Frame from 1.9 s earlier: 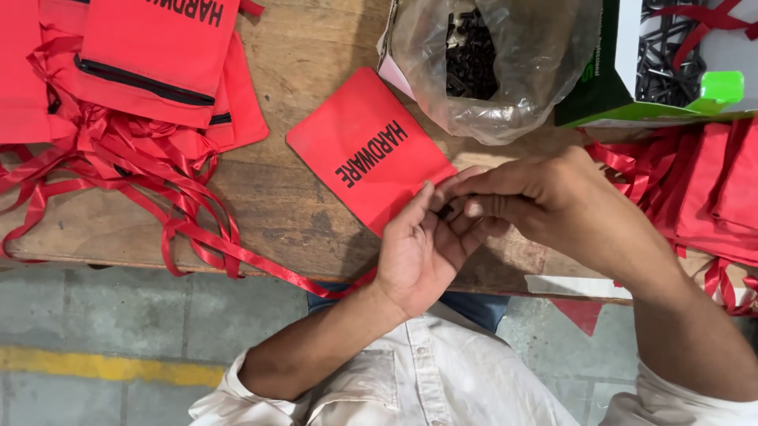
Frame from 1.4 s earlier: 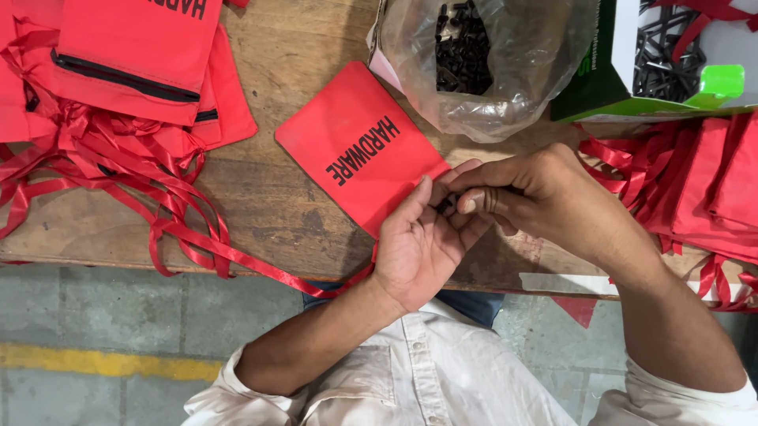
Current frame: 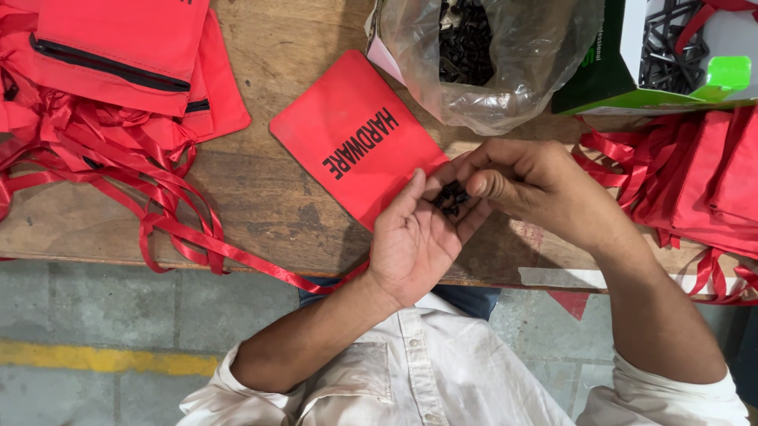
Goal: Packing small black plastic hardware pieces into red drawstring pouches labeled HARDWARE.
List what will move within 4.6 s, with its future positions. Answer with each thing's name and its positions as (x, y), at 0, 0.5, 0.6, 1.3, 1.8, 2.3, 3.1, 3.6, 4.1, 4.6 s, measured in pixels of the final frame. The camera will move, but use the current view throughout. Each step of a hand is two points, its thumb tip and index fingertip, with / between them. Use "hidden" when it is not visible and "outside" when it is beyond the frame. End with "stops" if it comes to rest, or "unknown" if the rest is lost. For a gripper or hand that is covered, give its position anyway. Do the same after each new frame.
handful of small black hardware pieces: (450, 199) (448, 195) (449, 196) (453, 197) (451, 200) (452, 200) (504, 196) (501, 189) (485, 184) (482, 185)
left hand: (416, 169)/(465, 160) (412, 168)/(471, 156) (411, 168)/(472, 157) (414, 170)/(475, 153) (414, 175)/(473, 156) (410, 174)/(470, 155) (506, 190)/(525, 184) (386, 154)/(426, 124) (376, 155)/(432, 129) (398, 173)/(432, 130)
right hand: (471, 183)/(460, 180) (576, 120)/(546, 80) (583, 51)/(551, 18) (538, 148)/(529, 123) (514, 136)/(552, 111) (597, 112)/(627, 82) (533, 177)/(493, 158) (537, 187)/(501, 139) (530, 173)/(491, 145) (519, 187)/(488, 146)

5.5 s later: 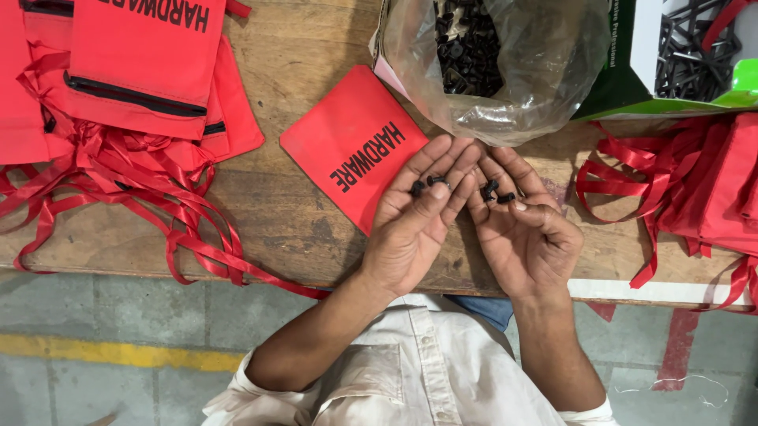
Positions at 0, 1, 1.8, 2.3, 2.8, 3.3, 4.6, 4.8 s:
red HARDWARE pouch: (358, 148) (358, 148) (358, 148) (377, 151) (414, 163) (413, 147) (410, 166) (409, 172)
handful of small black hardware pieces: (493, 192) (488, 192) (499, 205) (474, 247) (464, 215) (416, 226) hidden hidden
left hand: (437, 187)/(446, 139) (435, 195)/(445, 144) (451, 221)/(456, 164) (411, 210)/(402, 206) (456, 215)/(450, 206) (398, 173)/(386, 168) (392, 178)/(379, 174) (391, 170)/(376, 164)
right hand: (521, 208)/(500, 148) (501, 196)/(505, 152) (554, 176)/(494, 160) (521, 207)/(451, 206) (523, 162)/(465, 161) (568, 99)/(397, 110) outside (587, 197)/(599, 198)

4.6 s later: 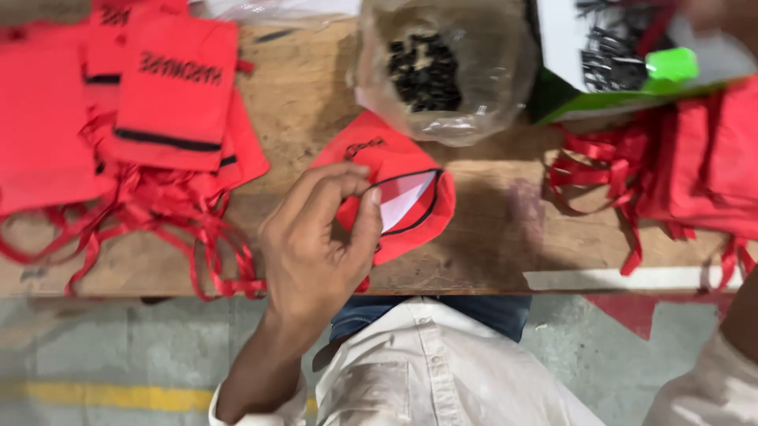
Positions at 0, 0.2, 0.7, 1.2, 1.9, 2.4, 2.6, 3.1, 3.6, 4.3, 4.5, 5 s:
red HARDWARE pouch: (385, 187) (381, 190) (379, 222) (384, 199) (383, 211) (448, 225) outside outside hidden hidden hidden hidden
red HARDWARE pouch: (175, 92) (175, 92) (175, 92) (175, 92) (175, 92) (175, 92) (175, 92) (175, 92) (175, 92) (179, 97) (162, 138) (331, 196)
left hand: (368, 194)/(356, 190) (362, 184)/(350, 180) (359, 221)/(363, 210) (379, 286)/(388, 218) (400, 294)/(391, 219) (379, 285)/(361, 227) (379, 267)/(369, 225) (389, 273)/(384, 240) (375, 265)/(371, 242) (172, 171)/(179, 143) (158, 183)/(150, 164) (370, 214)/(367, 186)
right hand: (705, 142)/(696, 131) (508, 192)/(504, 186) (461, 190)/(449, 180) (404, 295)/(398, 269) (536, 199)/(541, 193) (508, 251)/(506, 221) outside outside outside (431, 213)/(424, 202) (435, 216)/(429, 202) (498, 179)/(500, 182)

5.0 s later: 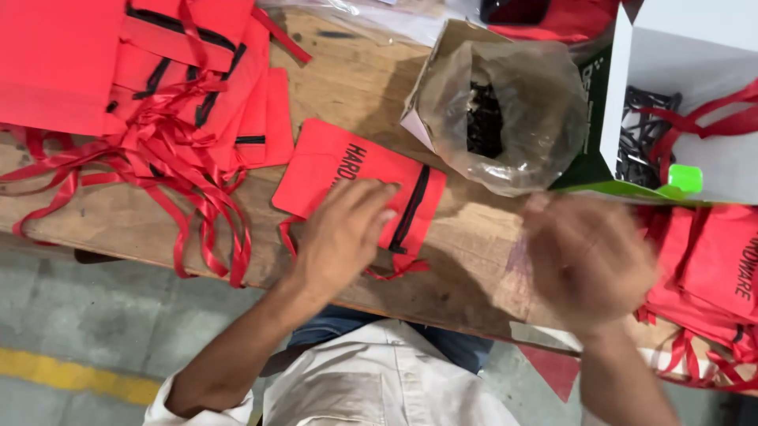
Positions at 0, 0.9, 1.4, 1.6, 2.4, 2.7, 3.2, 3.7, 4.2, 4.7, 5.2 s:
red HARDWARE pouch: (361, 187) (370, 183) (382, 193) stops
handful of small black hardware pieces: hidden hidden (514, 79) (514, 81) (482, 241) (475, 239) (472, 235) (471, 238) (472, 239) (471, 242) (482, 239)
left hand: (391, 214)/(395, 187) (392, 209)/(396, 188) (402, 212)/(406, 193) (430, 226)/(437, 211) (459, 200)/(509, 202) (449, 206)/(495, 212) (464, 229)/(495, 204) (460, 246)/(498, 202) (458, 245)/(502, 204) (448, 255)/(498, 218) (457, 251)/(507, 208)
right hand: (533, 210)/(540, 213) (466, 108)/(461, 94) (506, 97)/(502, 73) (509, 94)/(509, 73) (501, 242)/(494, 224) (513, 224)/(506, 207) (542, 230)/(531, 214) (541, 232)/(530, 215) (542, 236)/(528, 219) (515, 241)/(499, 226) (576, 185)/(563, 155)

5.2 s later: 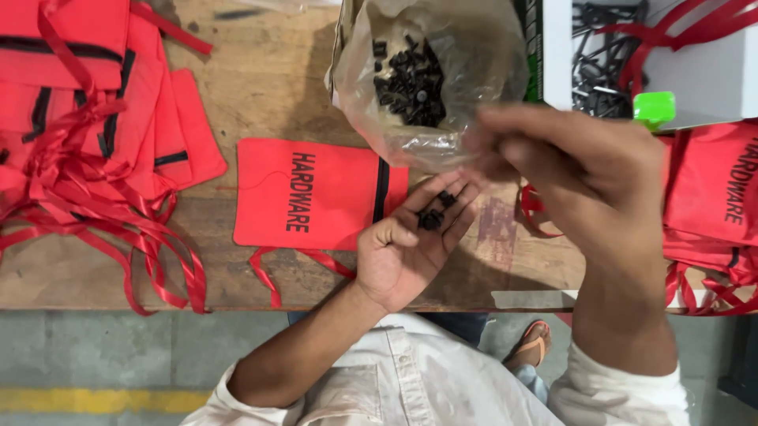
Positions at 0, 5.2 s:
left hand: (407, 236)/(457, 171) outside
right hand: (515, 139)/(492, 107) (437, 243)/(500, 271)

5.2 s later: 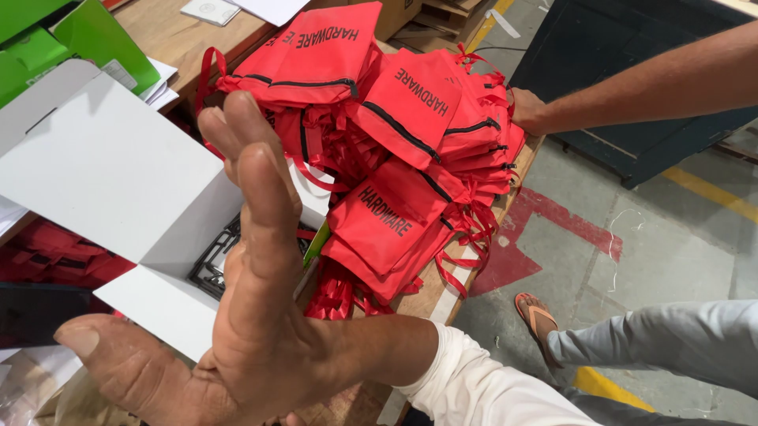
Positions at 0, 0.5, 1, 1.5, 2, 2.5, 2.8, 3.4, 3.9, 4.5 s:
left hand: (95, 294)/(230, 169) (136, 226)/(228, 112) (81, 301)/(237, 173) outside/(276, 358) outside outside outside outside outside outside

